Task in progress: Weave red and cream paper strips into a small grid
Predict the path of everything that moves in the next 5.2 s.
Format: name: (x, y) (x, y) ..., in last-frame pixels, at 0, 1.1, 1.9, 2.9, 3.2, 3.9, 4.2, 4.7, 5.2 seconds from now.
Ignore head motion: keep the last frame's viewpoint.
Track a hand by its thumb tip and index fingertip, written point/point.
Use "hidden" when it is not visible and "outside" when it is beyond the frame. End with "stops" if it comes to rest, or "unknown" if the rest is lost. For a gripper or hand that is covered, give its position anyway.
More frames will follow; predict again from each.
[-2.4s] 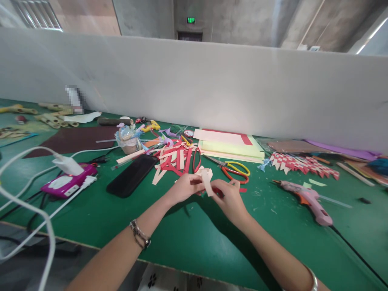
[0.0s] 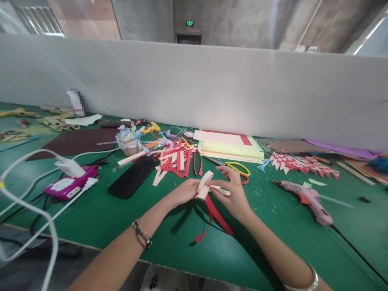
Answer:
red and cream paper strip weave: (206, 194) (206, 195) (200, 193) (206, 198) (207, 196) (207, 190) (211, 184) (206, 198) (203, 200)
left hand: (212, 185)/(205, 195) (211, 187)/(201, 198) (204, 184)/(192, 191) (210, 188)/(203, 197) (210, 190)/(211, 190) (206, 194)/(209, 190) (210, 186)/(208, 197) (212, 185)/(209, 193) (213, 189)/(205, 196)
right hand: (212, 187)/(208, 186) (223, 176)/(226, 185) (229, 175)/(234, 183) (210, 190)/(209, 193) (213, 186)/(213, 191) (220, 177)/(219, 183) (232, 170)/(229, 175) (212, 187)/(213, 194) (213, 188)/(210, 190)

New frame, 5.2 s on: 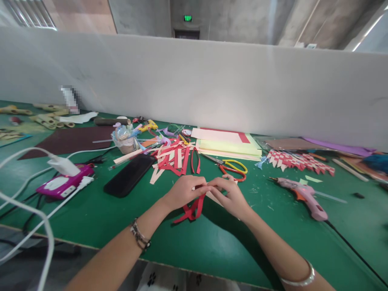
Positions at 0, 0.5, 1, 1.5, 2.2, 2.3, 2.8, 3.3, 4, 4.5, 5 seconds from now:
red and cream paper strip weave: (200, 198) (184, 168) (188, 169) (185, 167) (184, 166) (184, 166) (182, 166) (181, 160) (194, 173) (178, 166) (175, 168)
folded cream paper strip: (216, 200) (217, 200) (217, 186) (220, 180) (203, 201) (203, 201) (205, 181) (222, 164) (239, 175) (235, 188) (235, 188)
folded red paper strip: (195, 161) (195, 161) (195, 161) (195, 161) (195, 161) (195, 161) (195, 161) (195, 161) (195, 161) (195, 161) (204, 162)
left hand: (210, 187)/(201, 194) (181, 154)/(179, 165) (187, 159)/(186, 169) (180, 153)/(179, 164) (179, 153)/(179, 161) (180, 153)/(179, 162) (176, 150)/(177, 163) (172, 149)/(173, 160) (191, 166)/(188, 172) (177, 155)/(174, 166) (179, 155)/(173, 165)
right hand: (210, 186)/(207, 188) (220, 212)/(213, 192) (225, 186)/(221, 173) (240, 169)/(238, 158) (209, 198)/(201, 186) (207, 201)/(201, 187) (211, 192)/(208, 195) (231, 166)/(231, 170) (258, 148)/(258, 155) (218, 161)/(218, 160) (193, 153)/(196, 150)

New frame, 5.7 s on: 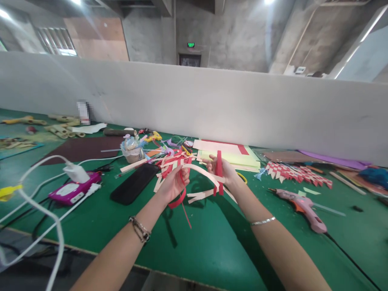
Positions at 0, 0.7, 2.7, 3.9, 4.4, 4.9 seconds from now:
red and cream paper strip weave: (185, 173) (198, 178) (220, 194) (216, 196) (222, 191) (220, 192)
folded red paper strip: (219, 172) (234, 205) (239, 225) (234, 224) (237, 218) (236, 216)
left hand: (184, 165)/(181, 173) (196, 174)/(194, 174) unknown
right hand: (210, 158)/(212, 158) (221, 184)/(220, 190) (214, 194)/(212, 198) (214, 195)/(213, 201) (218, 192)/(214, 194) (217, 192)/(216, 199)

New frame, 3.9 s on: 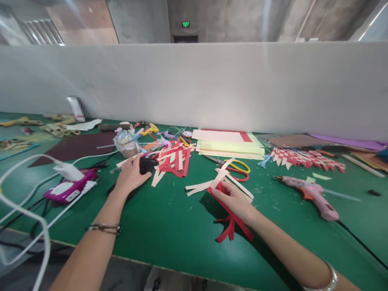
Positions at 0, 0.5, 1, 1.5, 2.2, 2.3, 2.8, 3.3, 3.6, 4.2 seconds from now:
red and cream paper strip weave: (214, 188) (221, 183) (218, 184) (213, 179) (206, 174) (201, 171) (198, 176) (198, 175) (202, 177) (202, 176)
folded red paper strip: (230, 224) (234, 219) (232, 217) (239, 201) (238, 189) (234, 192) (236, 194) (241, 189) (244, 181) (242, 180)
right hand: (212, 188)/(211, 194) (215, 184)/(213, 187) (215, 184)/(214, 192) (230, 174)/(227, 179) (235, 172)/(233, 172) (231, 176)/(228, 172) (226, 179)/(225, 179) (240, 178)/(238, 176) (241, 176)/(237, 165) (236, 178)/(231, 171)

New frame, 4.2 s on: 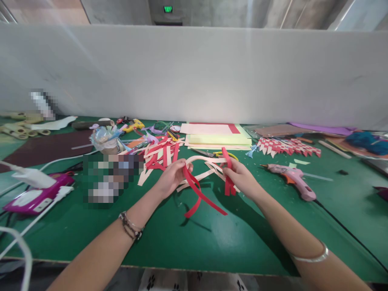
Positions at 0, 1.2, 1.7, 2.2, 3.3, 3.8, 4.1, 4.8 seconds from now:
folded red paper strip: (229, 171) (232, 167) (235, 164) (239, 162) (236, 165) (234, 166) (234, 166) (230, 167)
right hand: (223, 170)/(218, 164) (229, 157)/(222, 158) (236, 153)/(226, 158) (241, 151)/(227, 158) (246, 152)/(221, 161) (230, 170)/(217, 164) (231, 179)/(216, 163) (226, 166)/(218, 167)

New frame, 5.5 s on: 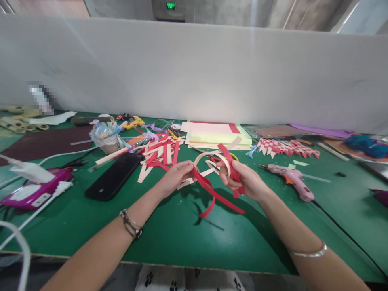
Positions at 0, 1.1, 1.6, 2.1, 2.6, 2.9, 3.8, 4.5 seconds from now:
folded red paper strip: (233, 171) (227, 175) (230, 174) (223, 177) (222, 185) (220, 185) (214, 198) (217, 198)
left hand: (195, 165)/(195, 173) (198, 170)/(197, 178) (198, 168)/(195, 177) (198, 167)/(196, 175) (199, 170)/(197, 178) (201, 170)/(199, 179) (202, 170)/(202, 173) (204, 174)/(204, 174)
right hand: (231, 162)/(216, 167) (223, 166)/(215, 175) (224, 162)/(217, 173) (218, 168)/(216, 179) (213, 172)/(214, 183) (213, 174)/(215, 186) (208, 181)/(210, 190) (208, 178)/(206, 187)

